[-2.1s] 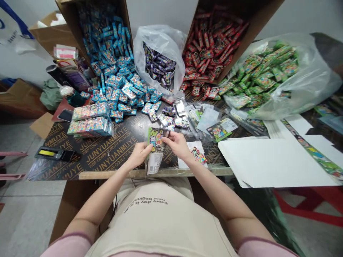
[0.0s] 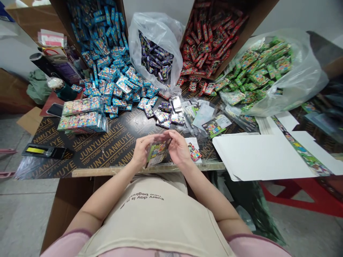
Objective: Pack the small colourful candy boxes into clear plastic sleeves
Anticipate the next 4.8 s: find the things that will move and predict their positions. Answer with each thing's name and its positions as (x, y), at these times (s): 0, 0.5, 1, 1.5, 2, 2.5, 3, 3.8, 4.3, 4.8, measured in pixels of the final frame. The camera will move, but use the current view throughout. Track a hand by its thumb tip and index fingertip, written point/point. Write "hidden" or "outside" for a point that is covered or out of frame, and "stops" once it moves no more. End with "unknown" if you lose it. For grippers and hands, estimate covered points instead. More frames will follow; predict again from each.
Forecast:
clear plastic sleeve with green printed label: (158, 151) (154, 150) (152, 153) (151, 153) (125, 140) (127, 152) (120, 152) (131, 149) (136, 148) (139, 149)
blue candy box: hidden hidden hidden hidden (153, 101) (144, 110) (150, 141) (154, 149) (157, 146) (158, 148)
left hand: (152, 136)/(161, 137) (152, 143)/(153, 139) (151, 143)/(149, 142) (149, 145)/(147, 149) (106, 136)/(105, 137) (128, 137)/(123, 130) (151, 138)/(149, 141) (142, 157)/(145, 134) (143, 157)/(143, 130) (146, 158)/(145, 131)
right hand: (169, 133)/(165, 134) (162, 139)/(161, 136) (157, 142)/(157, 143) (160, 147)/(156, 145) (155, 105)/(153, 97) (144, 113)/(145, 101) (150, 151)/(149, 131) (155, 160)/(151, 141) (159, 157)/(155, 136) (157, 159)/(152, 137)

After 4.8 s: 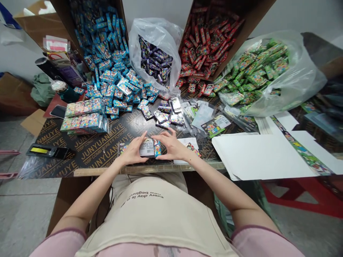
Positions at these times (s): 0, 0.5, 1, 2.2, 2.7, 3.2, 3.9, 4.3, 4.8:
clear plastic sleeve with green printed label: (139, 148) (137, 145) (129, 147) (139, 145) (140, 145) (142, 140) (137, 143) (133, 143) (133, 143)
purple candy box: (177, 119) (176, 119) (155, 141) (158, 144) (161, 144) hidden hidden hidden hidden
red candy box: hidden hidden hidden hidden hidden hidden (165, 97) (157, 118) (156, 141)
left hand: (146, 158)/(145, 131) (146, 152)/(143, 129) (159, 144)/(156, 144) (147, 154)/(144, 129) (148, 155)/(148, 130) (149, 148)/(144, 124) (149, 151)/(148, 132) (154, 133)/(152, 125) (155, 137)/(152, 142)
right hand: (157, 158)/(151, 137) (171, 127)/(175, 114) (159, 135)/(161, 141) (158, 153)/(156, 136) (162, 155)/(156, 134) (159, 138)/(158, 124) (166, 99)/(168, 96) (164, 118)/(160, 120) (157, 149)/(154, 132)

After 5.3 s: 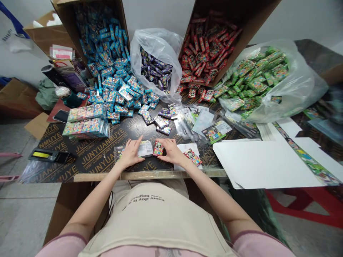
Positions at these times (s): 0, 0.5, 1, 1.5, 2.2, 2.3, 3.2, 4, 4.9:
clear plastic sleeve with green printed label: (135, 151) (140, 149) (140, 149) (143, 154) (137, 154) (137, 154) (137, 154) (143, 153) (154, 154)
green candy box: hidden hidden hidden (238, 109) (171, 135) (166, 139) (159, 147) (163, 153) hidden
left hand: (144, 159)/(143, 136) (145, 158)/(143, 134) (148, 155)/(147, 134) (152, 160)/(154, 144) (169, 142)/(163, 131) (167, 141)/(160, 132) (157, 146)/(162, 148) (149, 164)/(151, 140) (148, 136)/(147, 137)
right hand: (158, 155)/(156, 139) (156, 158)/(154, 137) (189, 123)/(192, 115) (231, 110)/(244, 97) (171, 145)/(172, 125) (166, 148)/(168, 128) (158, 160)/(169, 133) (164, 162)/(167, 143) (164, 133)/(165, 129)

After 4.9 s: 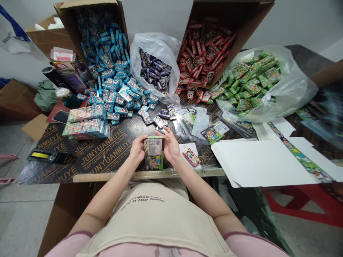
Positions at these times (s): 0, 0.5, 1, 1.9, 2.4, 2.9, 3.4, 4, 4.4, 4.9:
left hand: (148, 135)/(147, 136) (152, 137)/(150, 137) (155, 142)/(152, 140) (155, 141)/(152, 143) (155, 146)/(161, 144) (155, 144)/(158, 143) (155, 145)/(157, 144) (156, 144)/(155, 145) (154, 144)/(154, 145) (154, 145)/(152, 146)
right hand: (164, 132)/(165, 128) (159, 135)/(159, 136) (158, 138)/(157, 137) (160, 139)/(161, 141) (171, 143)/(168, 136) (184, 145)/(184, 146) (184, 145)/(184, 147) (186, 146)/(184, 149) (162, 138)/(165, 139) (152, 141)/(156, 143)

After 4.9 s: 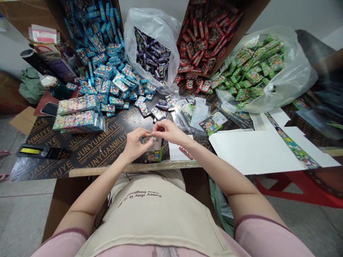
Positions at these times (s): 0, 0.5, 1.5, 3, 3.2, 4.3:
clear plastic sleeve with green printed label: (153, 148) (154, 149) (142, 138) (148, 147) (149, 147) (138, 140)
left hand: (153, 138)/(150, 139) (155, 137)/(152, 139) (149, 137)/(150, 128) (145, 138)/(149, 136) (145, 137)/(148, 138) (137, 140)/(136, 137)
right hand: (150, 134)/(154, 135) (153, 132)/(155, 125) (190, 138)/(187, 139) (160, 131)/(158, 127) (155, 127)/(157, 127) (158, 120)/(158, 118)

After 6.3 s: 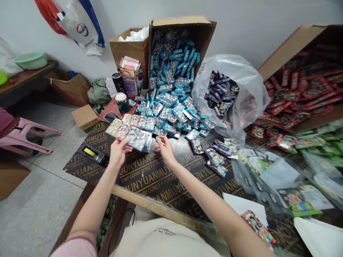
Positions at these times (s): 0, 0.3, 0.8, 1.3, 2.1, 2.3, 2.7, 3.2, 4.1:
clear plastic sleeve with green printed label: (112, 128) (134, 138) (138, 141) stops
clear plastic sleeve with green printed label: hidden hidden (288, 183) (313, 189) (252, 223) outside outside (241, 250) (222, 197)
right hand: (158, 138)/(159, 138) (175, 154)/(173, 154) (257, 176)/(285, 177) (317, 200)/(300, 199) (285, 233)/(277, 239) (273, 239)/(262, 240) (261, 238)/(269, 227) (241, 230)/(245, 200) (221, 215)/(214, 204)

